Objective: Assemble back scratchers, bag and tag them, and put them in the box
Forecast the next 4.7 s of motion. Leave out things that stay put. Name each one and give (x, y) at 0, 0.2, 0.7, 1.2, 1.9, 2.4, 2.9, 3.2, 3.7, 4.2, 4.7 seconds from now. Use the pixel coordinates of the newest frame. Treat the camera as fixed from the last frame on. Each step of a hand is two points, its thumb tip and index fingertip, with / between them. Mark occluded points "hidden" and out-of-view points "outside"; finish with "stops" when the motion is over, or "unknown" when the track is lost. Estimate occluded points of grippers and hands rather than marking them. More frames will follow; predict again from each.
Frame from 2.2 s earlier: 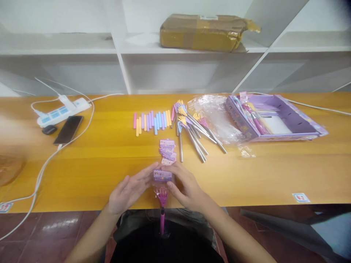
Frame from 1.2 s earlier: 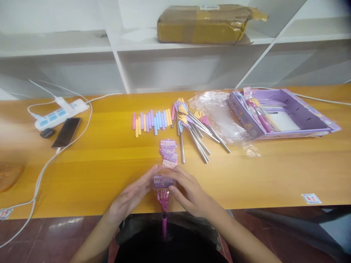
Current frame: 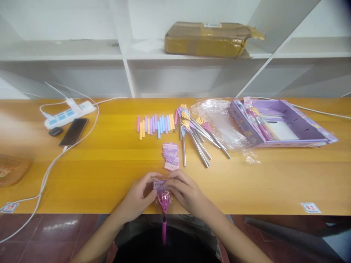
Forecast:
bagged pink back scratcher with purple tag: (164, 206) (161, 207) (163, 209) (160, 205) (288, 148) (257, 121) stops
bagged blue back scratcher with tag: hidden hidden hidden hidden hidden hidden hidden hidden hidden (244, 113) (275, 98)
left hand: (157, 189)/(161, 178) (160, 188)/(162, 188) (161, 187)/(160, 195) (157, 193)/(161, 191) (153, 190)/(151, 168) (156, 192)/(161, 175) (158, 193)/(165, 181) (158, 193)/(166, 187) (160, 192)/(165, 193) stops
right hand: (168, 187)/(160, 187) (166, 191)/(159, 190) (163, 189)/(162, 182) (164, 220)/(165, 193) (256, 167)/(252, 169) (257, 96)/(261, 91) (265, 111)/(266, 112) (316, 131)/(296, 133) (241, 114)/(236, 114) (241, 106)/(241, 105) (274, 91)/(281, 88)

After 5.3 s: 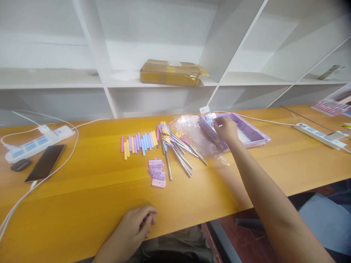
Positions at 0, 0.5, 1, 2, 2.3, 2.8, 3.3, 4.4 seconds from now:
pink handle grip: (122, 144) (122, 144) (122, 144) (118, 145) (114, 149) (109, 159) (144, 204) (146, 204)
telescopic metal scratcher with pink claw: (194, 150) hidden hidden (192, 148) (194, 149) (214, 146) (193, 183) (184, 194)
left hand: (151, 216)/(157, 218) (151, 215)/(157, 217) (139, 199)/(144, 200) (118, 149)/(121, 147) (113, 151)/(114, 147) (111, 161)/(108, 168) (140, 207)/(149, 201) (141, 207)/(146, 204)
right hand: (214, 123)/(213, 122) (186, 143)/(181, 140) (182, 149)/(176, 147) (190, 147)/(193, 149) (192, 146)/(194, 149) (212, 143)/(209, 148) (193, 181)/(198, 186) (190, 184)/(190, 193)

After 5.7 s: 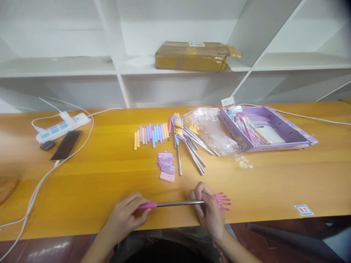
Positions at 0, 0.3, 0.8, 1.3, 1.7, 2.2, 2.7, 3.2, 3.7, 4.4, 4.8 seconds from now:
pink handle grip: (146, 206) (141, 207) (144, 208) (144, 202) (147, 202) (146, 205) (136, 205) (131, 207) (137, 205) (143, 231) (146, 215)
telescopic metal scratcher with pink claw: (189, 202) (185, 204) (183, 200) (181, 193) (182, 193) (179, 195) (162, 202) (156, 208) (161, 202) (168, 231) (165, 214)
left hand: (147, 207)/(151, 206) (145, 206)/(148, 207) (145, 204)/(144, 203) (143, 204)/(149, 199) (146, 204)/(152, 199) (148, 203)/(152, 202) (131, 209)/(138, 199) (124, 211)/(135, 200) (129, 208)/(138, 200) (145, 233)/(148, 235) (146, 218)/(153, 213)
right hand: (199, 190)/(199, 202) (198, 191)/(194, 202) (195, 185)/(191, 197) (215, 183)/(207, 181) (208, 178)/(205, 188) (200, 178)/(198, 189) (180, 196)/(176, 203) (174, 206)/(168, 214) (176, 196)/(172, 204) (180, 234)/(187, 226) (176, 216)/(174, 200)

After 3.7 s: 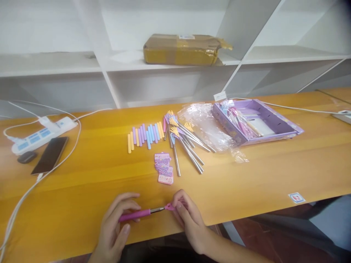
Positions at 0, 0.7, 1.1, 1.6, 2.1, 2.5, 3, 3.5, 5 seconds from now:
pink handle grip: (135, 216) (144, 245) (145, 225) (127, 226) (107, 226) (85, 227) (93, 221) hidden (148, 202)
telescopic metal scratcher with pink claw: (161, 209) (171, 241) (166, 221) (164, 217) (180, 198) (201, 199) (197, 196) (189, 190) (168, 199)
left hand: (127, 221)/(136, 210) (146, 248)/(149, 247) (147, 229)/(153, 221) (157, 222)/(160, 216) (110, 219)/(126, 211) (79, 230)/(91, 222) (89, 221)/(95, 213) unknown
right hand: (176, 200)/(173, 209) (184, 245)/(191, 232) (178, 223)/(175, 205) (180, 217)/(170, 215) (234, 192)/(223, 190) (284, 175)/(287, 182) (269, 176)/(270, 175) (270, 179)/(268, 176) (180, 197)/(174, 198)

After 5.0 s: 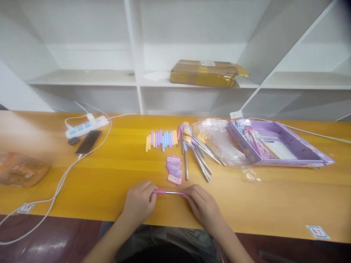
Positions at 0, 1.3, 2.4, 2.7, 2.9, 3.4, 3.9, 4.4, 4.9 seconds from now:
pink handle grip: (159, 192) (152, 180) (118, 187) (120, 188) (125, 190) (164, 189) (168, 189) (164, 187) (119, 182)
telescopic metal scratcher with pink claw: (177, 193) (178, 186) (201, 190) (207, 192) (211, 194) (185, 188) (186, 187) (179, 187) (192, 182)
left hand: (149, 189)/(155, 194) (138, 178)/(143, 184) (106, 185)/(110, 190) (109, 185)/(111, 193) (113, 186)/(115, 194) (152, 185)/(153, 195) (159, 189)/(158, 197) (156, 188)/(161, 190) (116, 185)/(123, 182)
right hand: (187, 194)/(182, 193) (203, 193)/(197, 191) (269, 197)/(269, 193) (281, 201)/(279, 198) (295, 200)/(292, 198) (203, 189)/(192, 181) (198, 185)/(193, 181) (191, 190)/(185, 188) (264, 187)/(255, 181)

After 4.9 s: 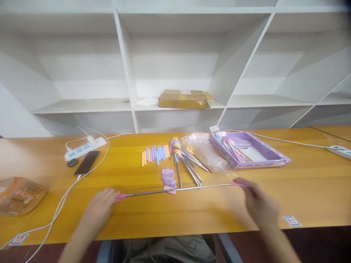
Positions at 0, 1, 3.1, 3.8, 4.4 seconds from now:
pink handle grip: (120, 197) (127, 210) (162, 171) (169, 170) (178, 172)
telescopic metal scratcher with pink claw: (184, 188) (207, 205) (163, 157) (178, 158) (169, 167)
clear plastic sleeve bag: hidden hidden (167, 169) (155, 166) (132, 150)
left hand: (118, 199)/(123, 198) (120, 205)/(122, 207) (169, 183)/(172, 179) (170, 181)/(170, 184) (146, 156)/(147, 161)
right hand: (240, 186)/(234, 182) (276, 202)/(274, 200) (170, 169)/(172, 171) (171, 167)/(172, 171) (173, 169)/(175, 176)

